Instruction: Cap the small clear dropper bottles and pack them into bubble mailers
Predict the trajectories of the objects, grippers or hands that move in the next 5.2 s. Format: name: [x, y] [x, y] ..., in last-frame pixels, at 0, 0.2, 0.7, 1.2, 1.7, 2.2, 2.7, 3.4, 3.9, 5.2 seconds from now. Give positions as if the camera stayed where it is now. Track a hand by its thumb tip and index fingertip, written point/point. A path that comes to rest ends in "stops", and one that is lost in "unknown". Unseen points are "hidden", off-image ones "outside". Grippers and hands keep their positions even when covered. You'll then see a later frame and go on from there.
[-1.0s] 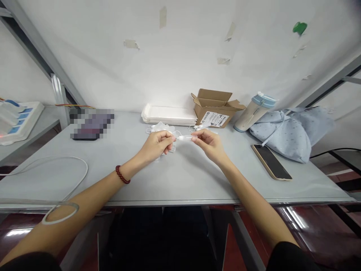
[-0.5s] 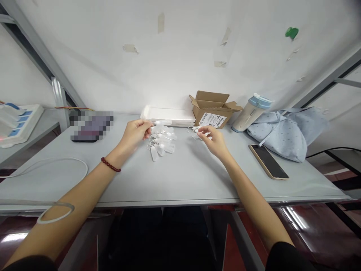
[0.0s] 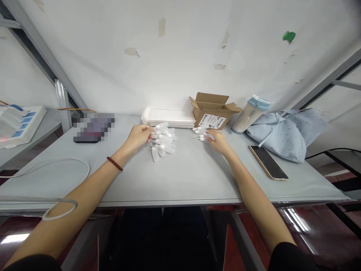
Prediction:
small clear dropper bottle: hidden [204, 139] [204, 140] [203, 142] [201, 138] [187, 142] [186, 143] stops
left hand: [153, 130]/[153, 133] [153, 130]/[153, 135] [150, 127]/[150, 131] [150, 125]/[152, 129] [167, 134]/[167, 137] [177, 146]/[176, 150] [177, 144]/[177, 148] [177, 143]/[177, 147] [177, 144]/[175, 149] [177, 145]/[174, 150]
right hand: [207, 137]/[203, 134] [208, 137]/[204, 133] [207, 137]/[206, 134] [204, 138]/[205, 135] [198, 134]/[197, 135] [187, 141]/[186, 143] [186, 143]/[185, 143] [185, 143]/[185, 144] [183, 145]/[182, 145] [182, 145]/[183, 144]

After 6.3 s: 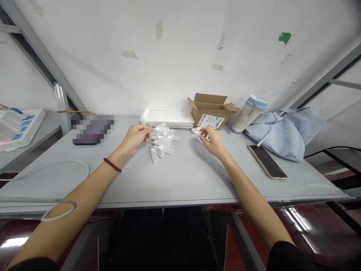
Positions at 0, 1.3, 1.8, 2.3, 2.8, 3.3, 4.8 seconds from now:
small clear dropper bottle: [200, 134] [199, 139] [187, 144] [187, 144] [186, 145] [185, 146] [183, 147]
left hand: [153, 130]/[152, 134] [165, 134]/[165, 136] [174, 144]/[175, 143] [177, 147]/[176, 150] [177, 145]/[177, 149] [177, 145]/[178, 149] [176, 146]/[174, 156]
right hand: [199, 135]/[199, 133] [196, 141]/[197, 138] [187, 143]/[186, 145] [187, 142]/[186, 145] [187, 142]/[185, 146] [186, 143]/[184, 147] [183, 143]/[183, 143]

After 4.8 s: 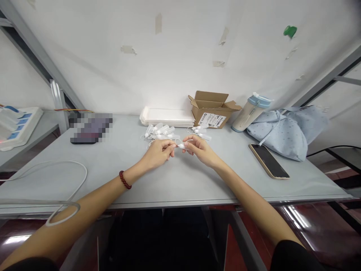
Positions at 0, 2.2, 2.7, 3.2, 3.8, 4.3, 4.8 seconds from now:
small clear dropper bottle: hidden [204, 137] [204, 137] [202, 137] [200, 137] [186, 141] [185, 143]
left hand: [177, 146]/[174, 155] [148, 130]/[152, 124] [148, 128]/[151, 123] [150, 127]/[154, 123] [166, 138]/[171, 135] [175, 143]/[178, 142] [175, 147]/[176, 147]

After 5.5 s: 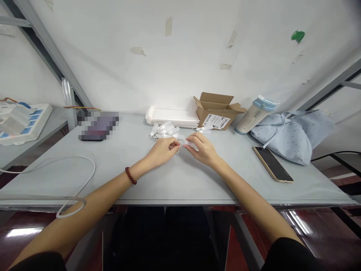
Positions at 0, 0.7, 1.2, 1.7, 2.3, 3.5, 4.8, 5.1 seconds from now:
small clear dropper bottle: [191, 143] [190, 143] [189, 144] [187, 146] [187, 144] [186, 145] [157, 126] [157, 126]
left hand: [180, 146]/[181, 149] [179, 143]/[179, 144] [179, 143]/[179, 145] [180, 145]/[180, 148] [180, 143]/[179, 145] [180, 145]/[178, 147] [148, 129]/[151, 128] [151, 128]/[155, 127]
right hand: [185, 146]/[184, 142] [185, 146]/[185, 142] [184, 147]/[184, 143] [184, 148]/[182, 147] [182, 149]/[184, 143] [182, 149]/[184, 146] [209, 136]/[203, 128] [208, 135]/[204, 127]

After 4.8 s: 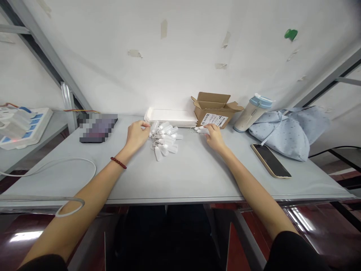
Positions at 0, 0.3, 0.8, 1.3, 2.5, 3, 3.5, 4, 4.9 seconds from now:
small clear dropper bottle: [203, 131] [203, 131] [203, 134] [197, 133] [191, 139] [189, 140] [189, 140] [188, 142] [186, 145]
left hand: [147, 129]/[150, 128] [150, 129]/[153, 128] [155, 131]/[158, 130] [165, 134]/[168, 134] [178, 141]/[177, 143] [182, 140]/[178, 145] [181, 140]/[177, 146] [181, 141]/[178, 148] [183, 144]/[179, 150]
right hand: [207, 135]/[202, 127] [206, 134]/[203, 126] [202, 136]/[202, 134] [197, 131]/[195, 134] [192, 132]/[194, 142] [191, 133]/[192, 143] [191, 133]/[192, 143] [187, 135]/[190, 145] [185, 136]/[192, 147]

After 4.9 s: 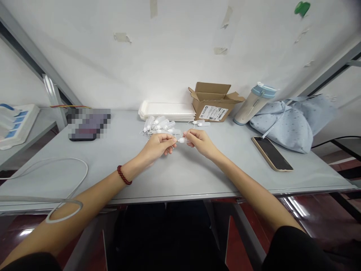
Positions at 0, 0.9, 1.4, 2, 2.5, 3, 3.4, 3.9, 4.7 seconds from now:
small clear dropper bottle: [183, 140] [178, 130] [159, 122] [159, 122] [159, 122] hidden hidden hidden hidden
small clear dropper bottle: hidden hidden hidden [203, 127] [202, 128] [189, 130] [187, 133] [184, 136] [184, 137]
left hand: [179, 139]/[176, 145] [171, 133]/[168, 137] [146, 125]/[147, 127] [142, 127]/[145, 122] [145, 122]/[149, 117] [171, 136]/[173, 130] [172, 136]/[175, 138] [175, 136]/[175, 141] [175, 136]/[175, 141]
right hand: [182, 131]/[189, 142] [189, 126]/[189, 136] [204, 129]/[199, 121] [208, 129]/[201, 124] [200, 130]/[197, 127] [189, 131]/[185, 131] [186, 133]/[183, 135] [185, 135]/[182, 138] [185, 136]/[182, 138]

